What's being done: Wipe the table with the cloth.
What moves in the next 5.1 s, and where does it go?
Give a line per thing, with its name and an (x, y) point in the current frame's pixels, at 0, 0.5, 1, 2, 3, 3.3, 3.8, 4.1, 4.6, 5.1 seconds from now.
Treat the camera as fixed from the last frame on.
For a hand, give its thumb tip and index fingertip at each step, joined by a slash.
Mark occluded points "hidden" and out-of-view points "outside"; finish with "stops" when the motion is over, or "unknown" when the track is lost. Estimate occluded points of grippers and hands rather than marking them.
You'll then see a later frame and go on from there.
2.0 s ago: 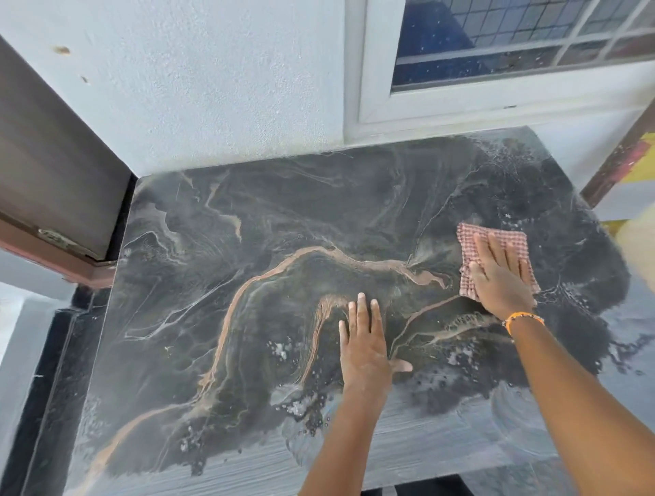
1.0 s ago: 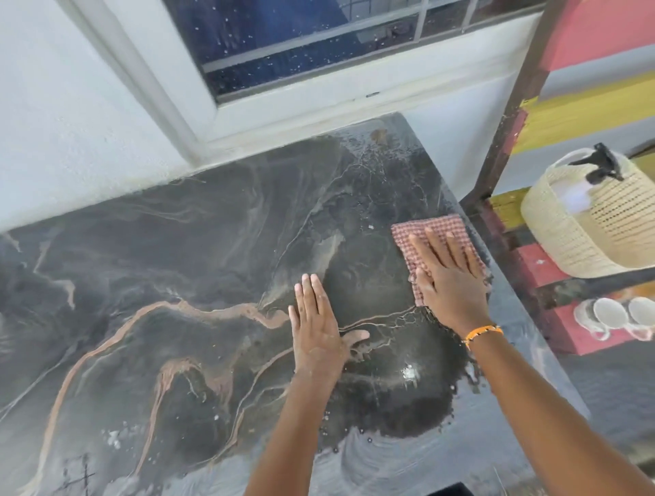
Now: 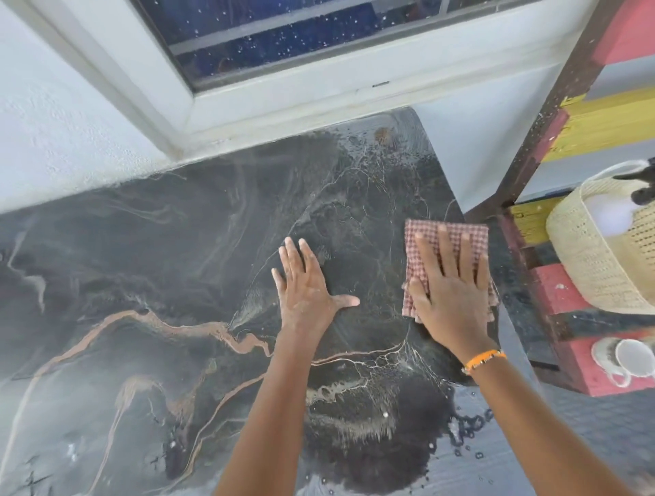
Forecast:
red checkered cloth: (447, 266) (285, 171) (388, 135) (311, 151) (286, 244) (279, 288) (469, 295) (312, 330) (436, 345) (436, 416)
left hand: (359, 292)/(297, 236) (345, 292)/(289, 234) (347, 288)/(289, 233) (346, 287)/(289, 232) (304, 361)/(241, 322) (303, 406)/(235, 356) (309, 411)/(229, 354) (282, 437)/(216, 377) outside/(232, 437) outside/(238, 435)
right hand: (416, 277)/(422, 234) (252, 191)/(248, 159) (364, 138)/(360, 110) (295, 166)/(276, 141) (263, 267)/(255, 227) (267, 317)/(245, 282) (438, 302)/(446, 260) (283, 356)/(282, 312) (414, 359)/(412, 315) (401, 422)/(417, 372)

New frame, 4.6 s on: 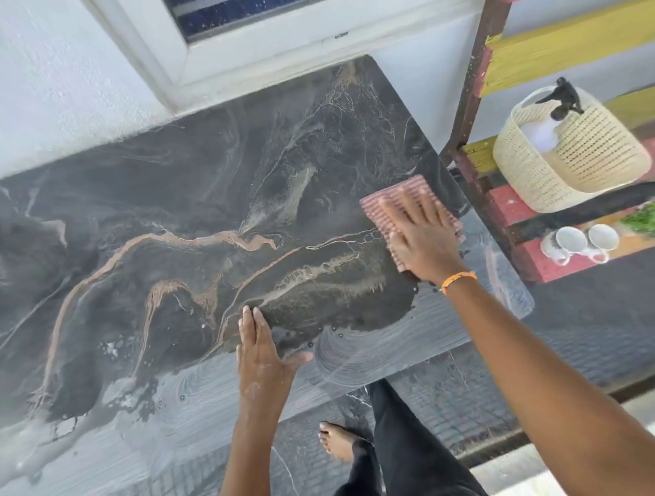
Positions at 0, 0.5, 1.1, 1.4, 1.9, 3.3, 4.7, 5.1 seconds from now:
red checkered cloth: (409, 217) (415, 264) (264, 329) (243, 328) (134, 280) (147, 347) outside outside
left hand: (322, 347)/(255, 306) (314, 352)/(259, 307) (222, 405)/(165, 375) (189, 427)/(127, 403) (52, 428)/(17, 419) outside outside outside
right hand: (394, 232)/(388, 198) (389, 275)/(397, 236) (247, 357)/(241, 310) (212, 350)/(222, 300) (106, 299)/(116, 256) (124, 368)/(145, 315) outside/(24, 454) outside

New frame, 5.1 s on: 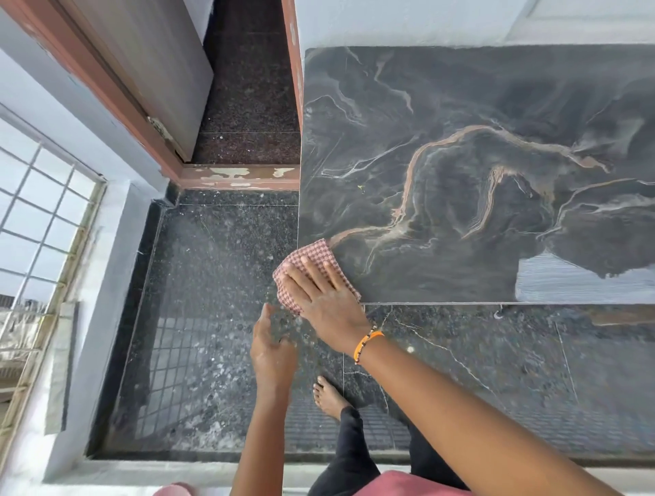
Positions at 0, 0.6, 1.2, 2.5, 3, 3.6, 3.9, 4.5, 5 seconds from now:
red checkered cloth: (313, 276) (541, 279) (480, 275) (581, 280) outside (638, 263) outside outside (625, 286)
left hand: (283, 342)/(267, 303) (401, 323)/(407, 278) (450, 332)/(460, 293) (518, 336)/(519, 291) (588, 334)/(601, 287) (595, 330)/(596, 259) (648, 325)/outside (634, 272)/(636, 228) (579, 279)/(578, 235)
right hand: (313, 309)/(289, 273) (542, 309)/(526, 267) (472, 305)/(463, 265) (563, 308)/(571, 262) outside (621, 272)/(613, 240) outside outside (606, 320)/(594, 282)

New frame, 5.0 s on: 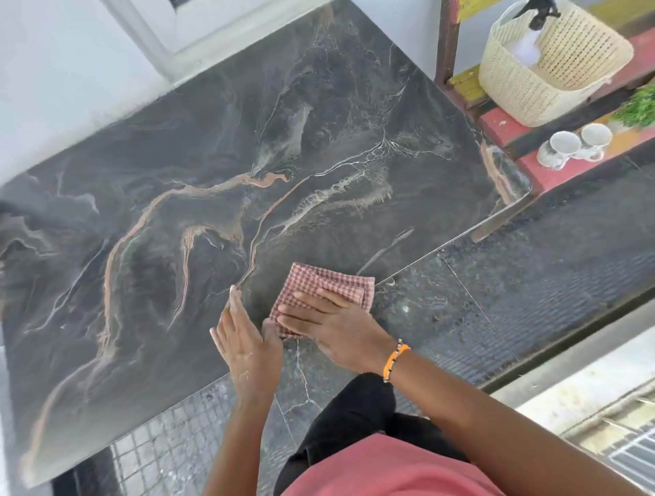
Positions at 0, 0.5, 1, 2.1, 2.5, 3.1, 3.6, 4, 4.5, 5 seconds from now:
red checkered cloth: (322, 297) (485, 208) (487, 168) (429, 194) (406, 88) (490, 173) (451, 100) (520, 71) (559, 62) (612, 10)
left hand: (264, 324)/(233, 289) (362, 278)/(349, 233) (405, 241)/(390, 195) (440, 252)/(380, 197) (487, 204)/(417, 150) (499, 184)/(437, 140) (499, 149)/(436, 124) (500, 53)/(471, 58) (569, 49)/(564, 40) (567, 38)/(553, 73)
right hand: (317, 340)/(283, 316) (480, 239)/(452, 206) (497, 182)/(476, 152) (416, 207)/(401, 179) (403, 102)/(385, 78) (506, 164)/(492, 140) (447, 73)/(435, 78) (550, 20)/(514, 37) (574, 56)/(563, 45) outside

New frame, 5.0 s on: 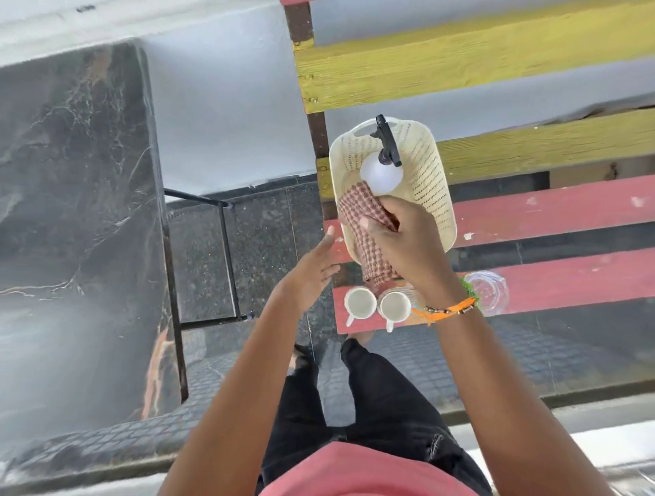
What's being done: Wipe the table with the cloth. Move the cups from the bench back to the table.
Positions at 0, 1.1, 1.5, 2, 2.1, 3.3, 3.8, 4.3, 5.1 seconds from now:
red checkered cloth: (368, 230) (388, 231) stops
white stacked cup: (359, 303) (359, 303) (359, 303) (361, 303) (361, 305) outside outside outside outside
white stacked cup: (394, 306) (394, 306) (394, 306) (394, 308) (395, 309) outside outside outside outside
left hand: (333, 229)/(341, 244) (368, 224)/(364, 210) (345, 303)/(343, 298) (356, 328)/(354, 320) (359, 325)/(363, 329) outside outside outside outside
right hand: (364, 217)/(366, 222) (420, 219)/(414, 206) (410, 305)/(401, 300) (384, 321)/(380, 332) (388, 324)/(383, 334) outside outside outside outside

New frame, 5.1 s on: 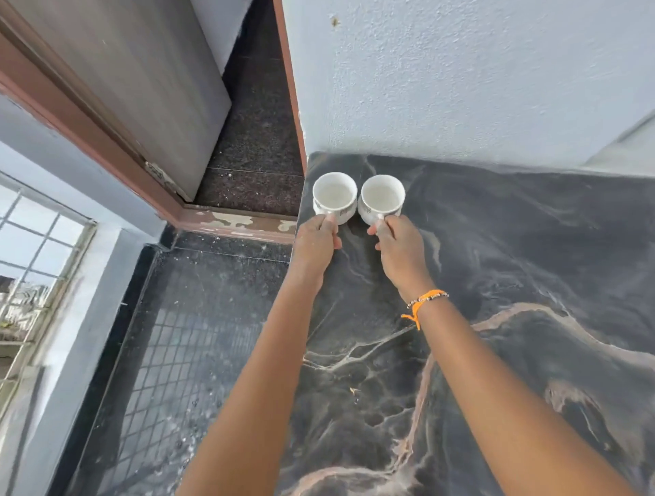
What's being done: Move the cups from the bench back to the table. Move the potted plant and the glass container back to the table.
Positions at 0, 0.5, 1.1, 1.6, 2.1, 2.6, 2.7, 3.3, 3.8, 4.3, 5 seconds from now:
white stacked cup: (335, 196) (337, 173) stops
white stacked cup: (382, 198) (381, 177) stops
left hand: (330, 215)/(337, 234) (328, 190)/(331, 198) (625, 375)/(627, 373) outside outside outside outside outside outside outside outside
right hand: (381, 223)/(367, 234) (380, 198)/(372, 208) outside/(650, 376) outside outside outside outside outside outside outside outside

